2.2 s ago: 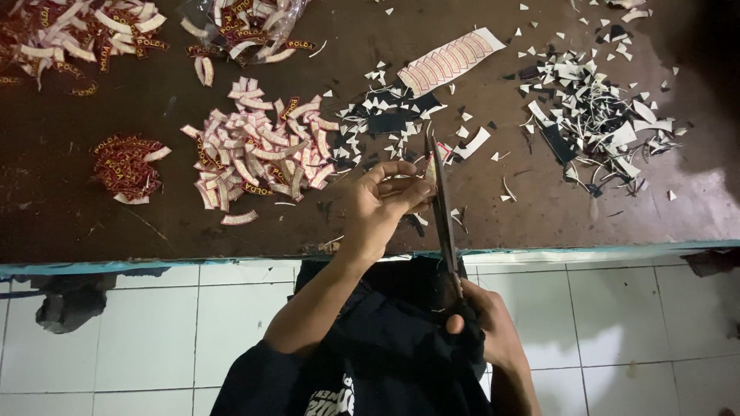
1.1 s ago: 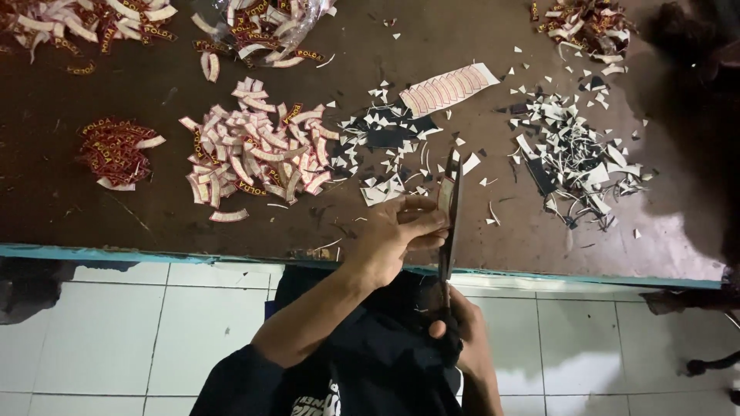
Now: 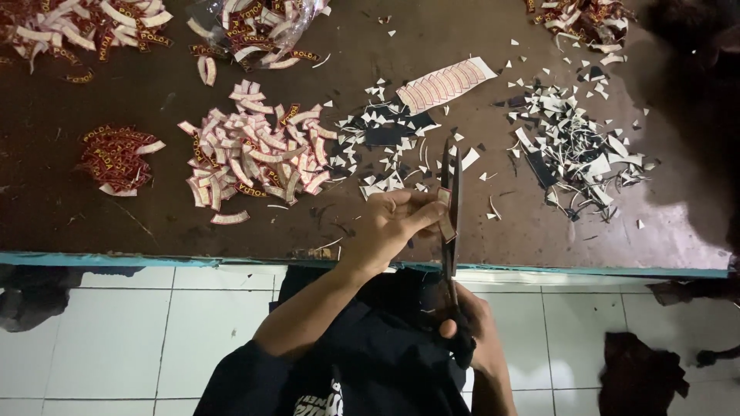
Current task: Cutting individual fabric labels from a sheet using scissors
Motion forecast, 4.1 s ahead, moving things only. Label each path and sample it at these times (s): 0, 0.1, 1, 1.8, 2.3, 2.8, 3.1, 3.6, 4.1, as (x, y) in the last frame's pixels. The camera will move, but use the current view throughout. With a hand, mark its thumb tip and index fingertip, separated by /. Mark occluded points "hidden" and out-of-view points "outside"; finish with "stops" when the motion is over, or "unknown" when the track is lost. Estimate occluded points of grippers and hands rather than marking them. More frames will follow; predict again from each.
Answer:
large black-handled scissors: (449, 250) (449, 250) (450, 246) (451, 243) (452, 245) (478, 243) (473, 252) (463, 255) (462, 245)
small curved fabric label: (445, 214) (444, 214) (448, 217) (439, 226) (439, 226) (439, 213) (410, 198) (320, 171) hidden
left hand: (443, 207)/(448, 203) (442, 205)/(447, 199) (443, 212)/(449, 206) (438, 210)/(447, 209) (439, 212)/(447, 212) (433, 207)/(440, 209) (414, 197)/(410, 182) (318, 184)/(311, 171) (295, 172)/(277, 148)
right hand: (450, 329)/(430, 309) (449, 328)/(427, 304) (438, 313)/(428, 294) (425, 296)/(445, 290) (425, 295)/(450, 290) (449, 285)/(456, 296) (449, 282)/(454, 303) (438, 279)/(446, 303) (436, 274)/(443, 295)

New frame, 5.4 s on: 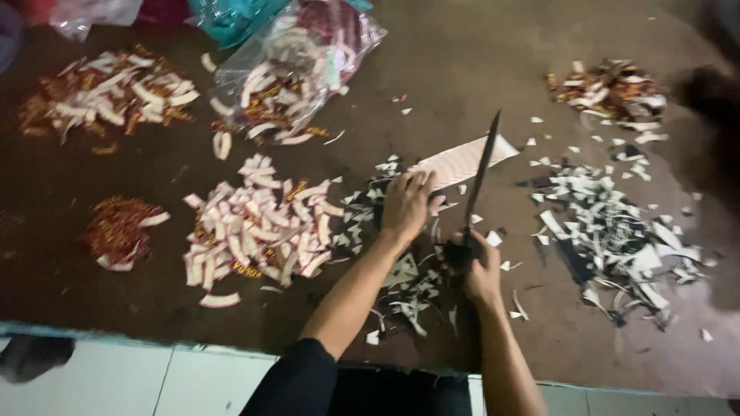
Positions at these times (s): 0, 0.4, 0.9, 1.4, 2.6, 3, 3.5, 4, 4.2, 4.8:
large black-handled scissors: (473, 202) (475, 207) (516, 211) (453, 245) (474, 216) (473, 213) stops
sheet of red-outlined fabric labels: (460, 163) (462, 199) (463, 236) (426, 266) (410, 231) (408, 238) (401, 249) (406, 253) (407, 250) (392, 228)
left hand: (443, 197)/(435, 174) (414, 195)/(421, 185) (436, 270)/(441, 274) (436, 225)/(437, 211) (415, 208)/(415, 199) (408, 208)/(411, 205) (429, 219)/(428, 225) (427, 226)/(420, 234) (412, 222)/(413, 223) (391, 199)/(395, 191)
right hand: (450, 246)/(447, 244) (446, 241)/(447, 248) (470, 231)/(474, 235) (436, 265)/(445, 257) (449, 247)/(456, 255) (447, 245)/(456, 257) (443, 244)/(451, 257) (440, 242)/(447, 254) stops

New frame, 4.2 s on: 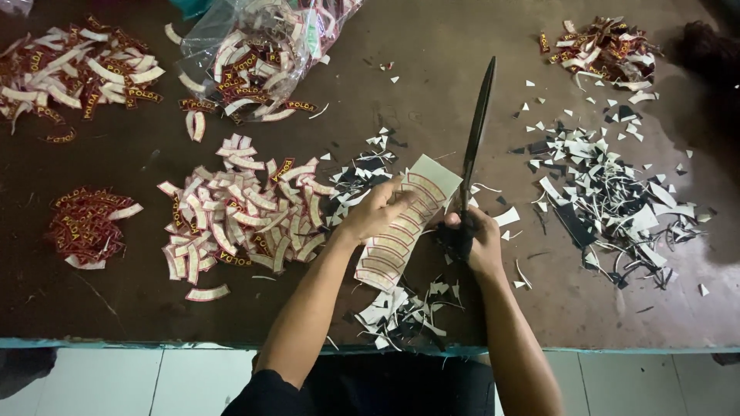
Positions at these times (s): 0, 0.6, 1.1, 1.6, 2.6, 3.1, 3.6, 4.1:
large black-handled scissors: (467, 177) (467, 177) (467, 178) (462, 179) (438, 225) (457, 229) (489, 258) (458, 330)
sheet of red-outlined fabric labels: (405, 222) (386, 200) (392, 201) (389, 202) (385, 238) (392, 250) (405, 246) (406, 258)
left hand: (406, 195)/(407, 196) (382, 171)/(385, 163) (403, 175)/(402, 174) (404, 175)/(403, 170) (404, 227)/(395, 223) (418, 237)/(426, 227) (427, 232)/(439, 215) (433, 236)/(433, 243)
right hand: (436, 213)/(445, 226) (436, 210)/(445, 225) (438, 208)/(446, 225) (434, 215)/(443, 224) (444, 280)/(448, 264) (452, 281)/(455, 269) (451, 298)/(462, 304) (454, 390)/(440, 373)

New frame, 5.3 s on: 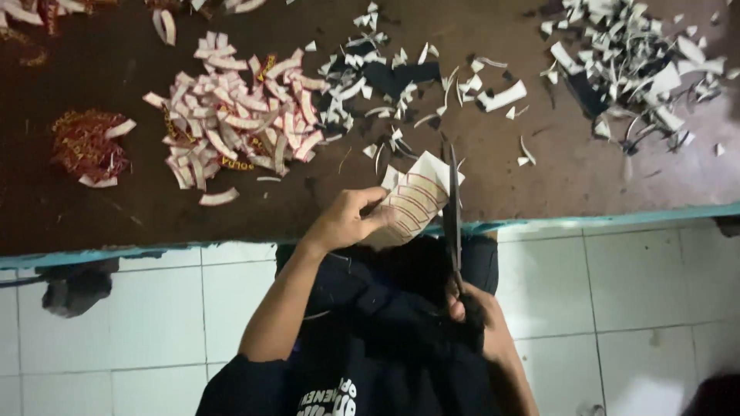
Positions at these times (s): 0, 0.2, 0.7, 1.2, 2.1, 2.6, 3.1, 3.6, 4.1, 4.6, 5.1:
large black-handled scissors: (454, 248) (445, 263) (430, 261) (427, 263) (433, 272) (417, 285) (425, 283) (427, 286) (434, 297) stops
sheet of red-outlined fabric labels: (410, 203) (393, 223) (386, 216) (376, 221) (386, 229) (378, 238) (384, 242) (383, 252) (381, 257) (387, 274) (383, 274)
left hand: (398, 213)/(370, 218) (385, 213)/(371, 224) (392, 202)/(384, 195) (402, 210)/(392, 206) (372, 232)/(352, 243) (389, 236)/(388, 221) (397, 241)/(397, 226) (394, 240)/(394, 236) (391, 237)/(396, 235) (401, 262)/(400, 263) (401, 259)/(406, 255)
right hand: (452, 302)/(455, 311) (448, 310)/(452, 321) (424, 304)/(429, 317) (420, 308)/(428, 316) (433, 321)/(439, 328) (416, 341)/(427, 341) (423, 336)/(431, 337) (423, 325)/(441, 339) (431, 336)/(451, 346) (442, 345)/(448, 345) (438, 344)/(453, 345)

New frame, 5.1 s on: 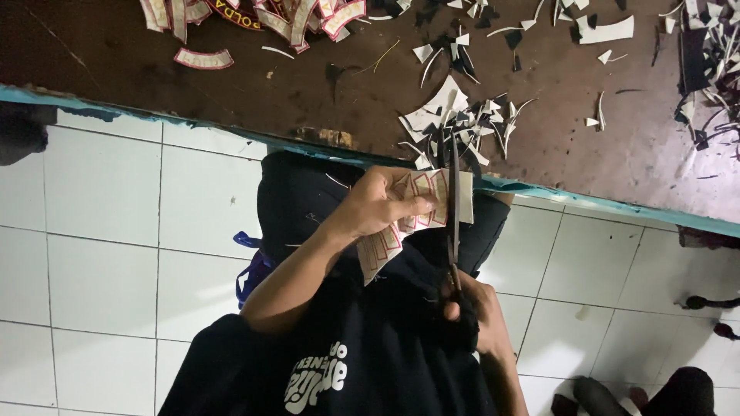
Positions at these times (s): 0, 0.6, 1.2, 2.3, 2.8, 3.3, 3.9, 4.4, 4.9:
large black-handled scissors: (453, 252) (460, 253) (462, 254) (466, 249) (491, 246) (506, 239) outside outside outside
sheet of red-outlined fabric labels: (405, 215) (409, 214) (410, 217) (408, 216) (407, 210) (418, 188) outside outside outside
left hand: (432, 204)/(437, 200) (437, 198)/(441, 193) (435, 203)/(440, 198) (439, 203)/(442, 201) (439, 191)/(438, 192) (437, 180)/(436, 171) outside outside outside
right hand: (452, 308)/(455, 306) (455, 309)/(465, 310) (460, 314)/(467, 308) (458, 307)/(459, 302) (496, 318)/(458, 282) (519, 321)/(463, 279) (650, 108)/(573, 56) outside outside

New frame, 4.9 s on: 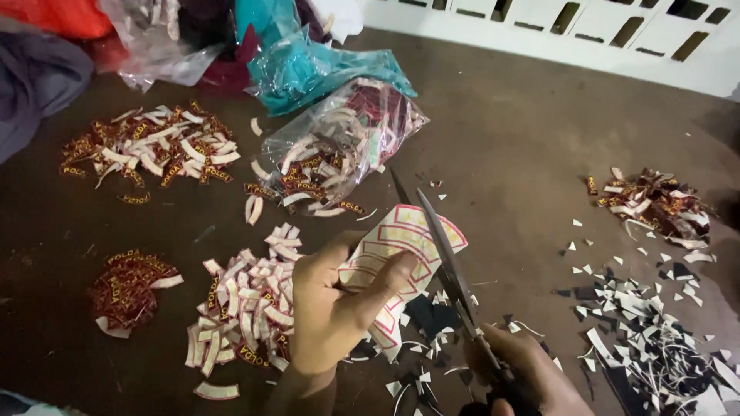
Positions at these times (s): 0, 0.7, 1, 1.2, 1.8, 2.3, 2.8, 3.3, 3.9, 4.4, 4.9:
large black-handled scissors: (465, 314) (475, 319) (474, 318) (474, 318) (481, 311) (496, 299) (500, 303) (497, 305) (502, 303) (498, 308) (497, 307)
sheet of red-outlined fabric labels: (395, 263) (393, 263) (395, 263) (396, 263) (402, 253) (417, 239) (422, 253) (427, 253) (422, 258) (419, 268) (417, 268)
left hand: (408, 265)/(403, 256) (398, 267)/(392, 263) (401, 266)/(395, 261) (402, 267)/(395, 258) (407, 254)/(406, 256) (426, 243)/(425, 232) (435, 252)/(436, 243) (429, 257)/(436, 247) (427, 249)/(430, 242) (429, 256)/(435, 236) (429, 252)/(433, 246)
right hand: (496, 391)/(476, 330) (507, 402)/(488, 334) (502, 400)/(488, 334) (500, 395)/(488, 383) (503, 396)/(520, 388) (505, 370)/(518, 373) (522, 382)/(522, 380) (528, 383)/(534, 378) (522, 387)/(538, 386) (527, 393)/(536, 387) (513, 385)/(530, 388)

